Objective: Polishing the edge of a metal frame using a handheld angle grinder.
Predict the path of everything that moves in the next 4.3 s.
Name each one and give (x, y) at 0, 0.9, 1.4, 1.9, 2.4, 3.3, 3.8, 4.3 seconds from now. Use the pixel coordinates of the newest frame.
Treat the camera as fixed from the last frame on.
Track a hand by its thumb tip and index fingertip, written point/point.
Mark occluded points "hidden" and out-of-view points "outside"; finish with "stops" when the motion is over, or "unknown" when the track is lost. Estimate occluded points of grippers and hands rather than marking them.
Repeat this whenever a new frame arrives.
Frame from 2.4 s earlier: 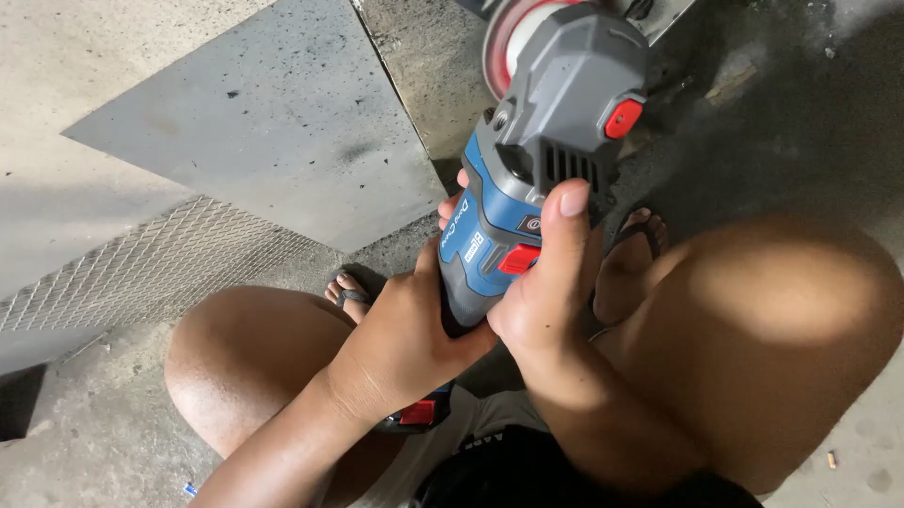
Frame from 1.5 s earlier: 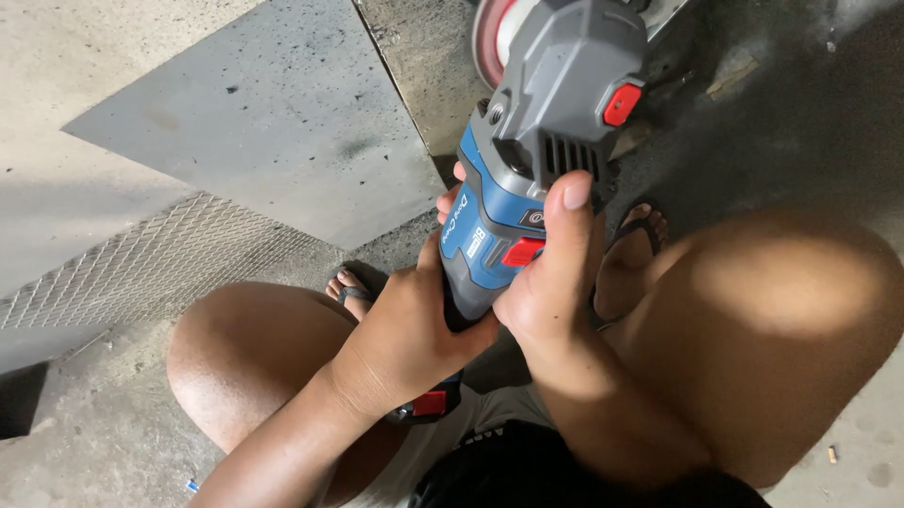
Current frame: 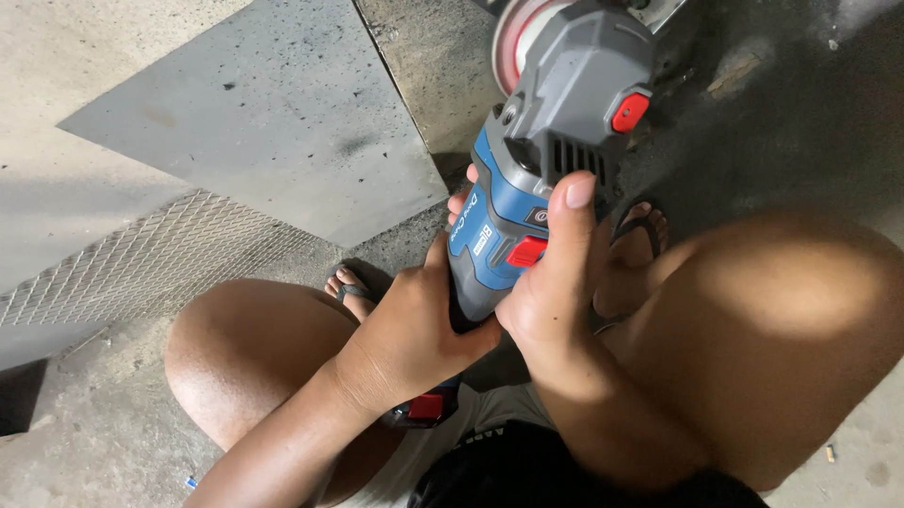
left hand: (501, 321)/(467, 230) (501, 320)/(471, 239) (494, 319)/(461, 241) (497, 324)/(469, 245) (499, 322)/(460, 254) (497, 320)/(462, 243) (498, 324)/(468, 247) (500, 322)/(471, 231)
right hand: (584, 183)/(495, 162) (574, 185)/(493, 151) (566, 184)/(481, 158) (569, 183)/(490, 158) (569, 188)/(476, 157) (573, 184)/(480, 155) (582, 183)/(488, 162) (582, 181)/(493, 163)

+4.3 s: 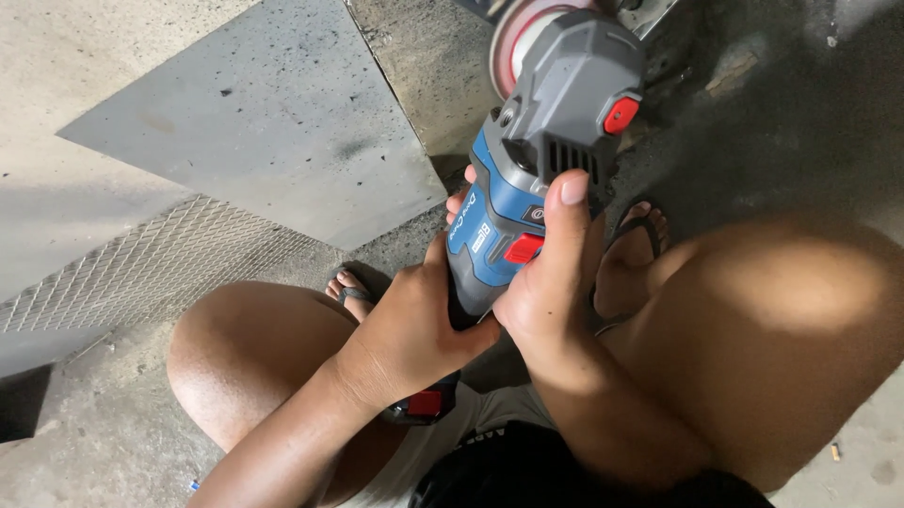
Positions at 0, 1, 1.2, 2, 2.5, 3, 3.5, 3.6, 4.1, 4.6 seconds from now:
blue and gray angle grinder: (521, 175) (506, 177) (511, 175) (504, 181) (512, 181) (504, 178) (514, 181) (517, 181) (507, 182) (497, 185)
left hand: (497, 322)/(468, 232) (492, 320)/(454, 241) (495, 319)/(461, 245) (489, 318)/(450, 253) (495, 318)/(455, 235) (490, 316)/(454, 254) (491, 319)/(458, 234) (493, 322)/(460, 239) (487, 321)/(454, 243) (484, 321)/(448, 250)
right hand: (574, 180)/(488, 163) (564, 188)/(464, 166) (572, 185)/(478, 160) (563, 196)/(467, 166) (572, 191)/(470, 170) (560, 190)/(464, 171) (573, 189)/(478, 174) (572, 191)/(482, 172) (554, 205)/(470, 173) (542, 211)/(459, 177)

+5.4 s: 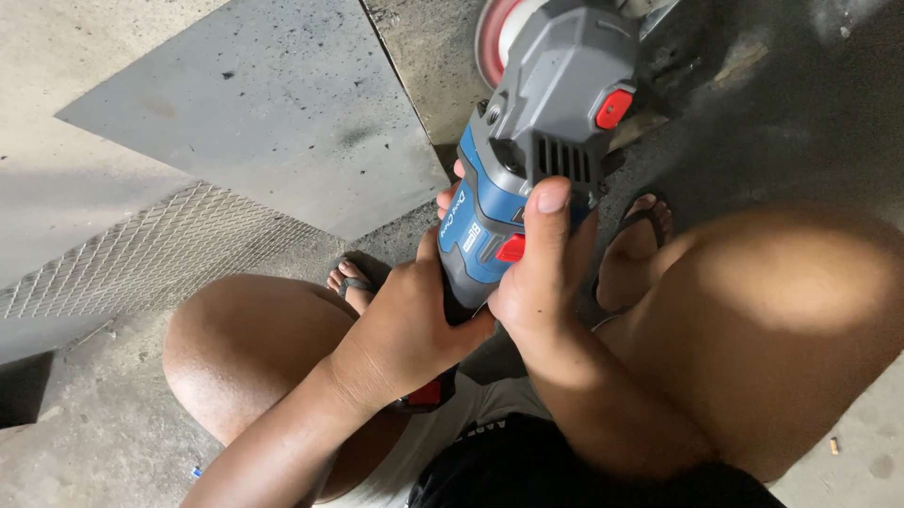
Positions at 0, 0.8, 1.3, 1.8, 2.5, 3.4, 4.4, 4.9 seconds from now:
blue and gray angle grinder: (510, 172) (519, 174) (512, 175) (492, 176) (511, 176) (477, 171) (507, 173) (482, 175)
left hand: (497, 312)/(456, 242) (494, 315)/(459, 243) (492, 316)/(458, 239) (481, 313)/(441, 242) (490, 315)/(458, 247) (477, 309)/(420, 207) (488, 313)/(449, 251) (480, 313)/(436, 239)
right hand: (556, 189)/(483, 163) (573, 186)/(478, 166) (554, 187)/(478, 171) (533, 198)/(463, 162) (554, 187)/(481, 169) (508, 193)/(473, 146) (550, 188)/(476, 163) (514, 192)/(467, 151)

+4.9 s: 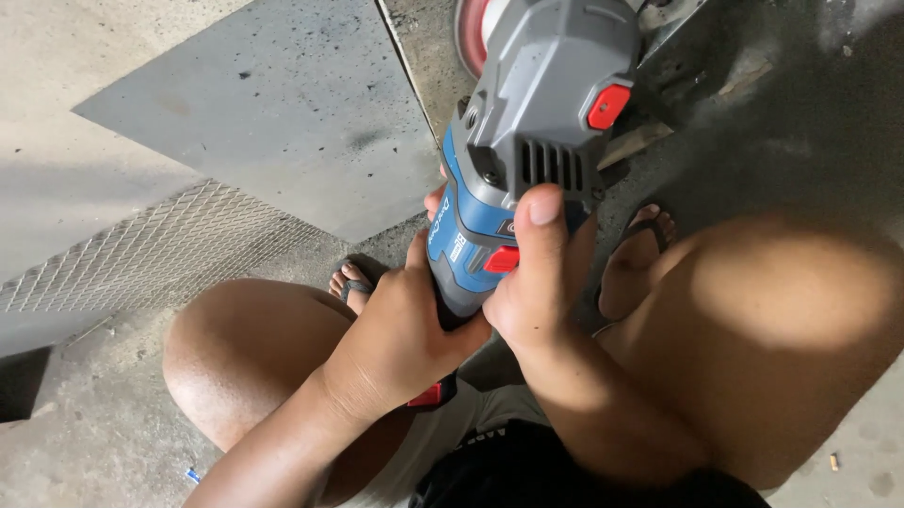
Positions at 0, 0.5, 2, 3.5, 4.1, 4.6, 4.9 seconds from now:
left hand: (489, 317)/(446, 242) (497, 317)/(453, 241) (497, 321)/(451, 245) (496, 329)/(443, 259) (492, 331)/(444, 265) (493, 328)/(440, 258) (495, 324)/(442, 246)
right hand: (536, 196)/(485, 155) (568, 195)/(481, 162) (554, 192)/(468, 164) (548, 202)/(467, 171) (544, 201)/(472, 171) (527, 201)/(457, 170) (529, 189)/(471, 145)

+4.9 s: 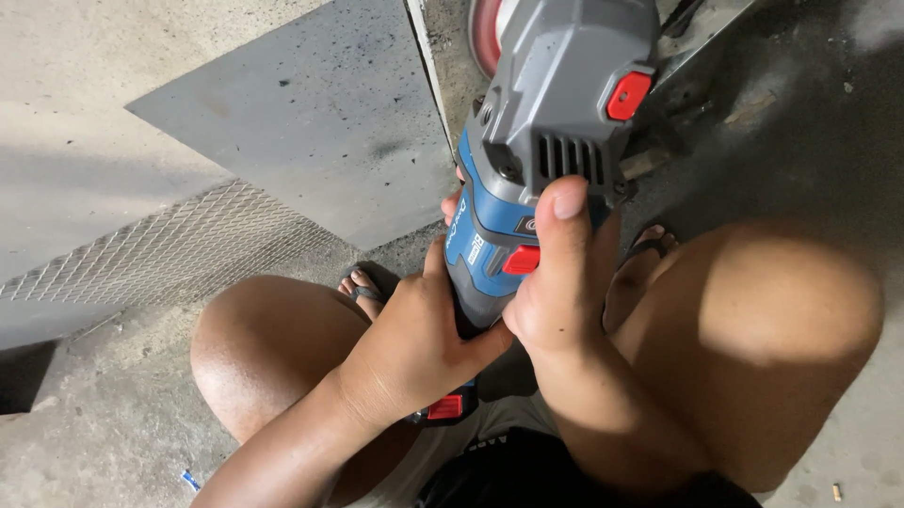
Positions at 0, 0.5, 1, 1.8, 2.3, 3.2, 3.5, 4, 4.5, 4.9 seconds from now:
blue and gray angle grinder: (514, 179) (526, 185) (529, 190) (551, 181) (538, 178) (536, 180) (545, 181) (536, 180) (520, 185) (533, 183)
left hand: (511, 326)/(461, 250) (512, 330)/(465, 260) (510, 328)/(459, 251) (525, 318)/(486, 252) (521, 317)/(475, 238) (522, 316)/(473, 232) (523, 319)/(480, 225) (521, 318)/(473, 242) (512, 318)/(463, 243) (514, 322)/(465, 240)
right hand: (563, 189)/(502, 152) (577, 196)/(494, 165) (594, 215)/(501, 165) (616, 193)/(523, 158) (603, 191)/(512, 153) (595, 190)/(511, 158) (601, 189)/(518, 160) (598, 192)/(513, 156) (573, 194)/(515, 141) (597, 192)/(502, 165)

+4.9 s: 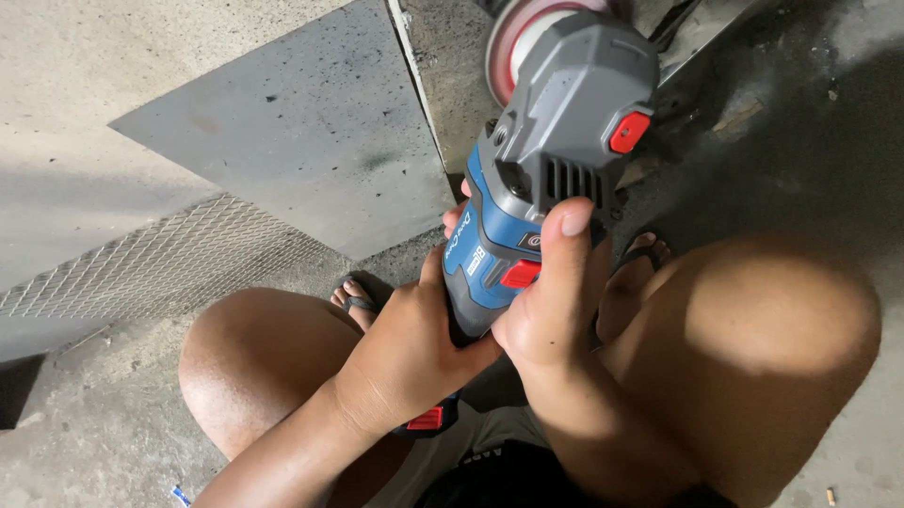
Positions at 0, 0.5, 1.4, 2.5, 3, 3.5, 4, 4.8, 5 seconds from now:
blue and gray angle grinder: (518, 198) (503, 205) (507, 203) (489, 212) (507, 208) (502, 208) (547, 215) (538, 202) (535, 202)
left hand: (503, 336)/(454, 253) (500, 338)/(453, 253) (499, 339)/(455, 269) (490, 340)/(435, 246) (499, 343)/(452, 271) (494, 340)/(447, 258) (517, 339)/(480, 262) (516, 330)/(479, 255) (514, 331)/(469, 255)
right hand: (579, 211)/(486, 181) (547, 226)/(523, 151) (554, 220)/(486, 185) (522, 229)/(507, 158) (551, 224)/(481, 197) (541, 226)/(508, 173) (600, 232)/(525, 188) (589, 211)/(521, 183) (588, 214)/(504, 182)

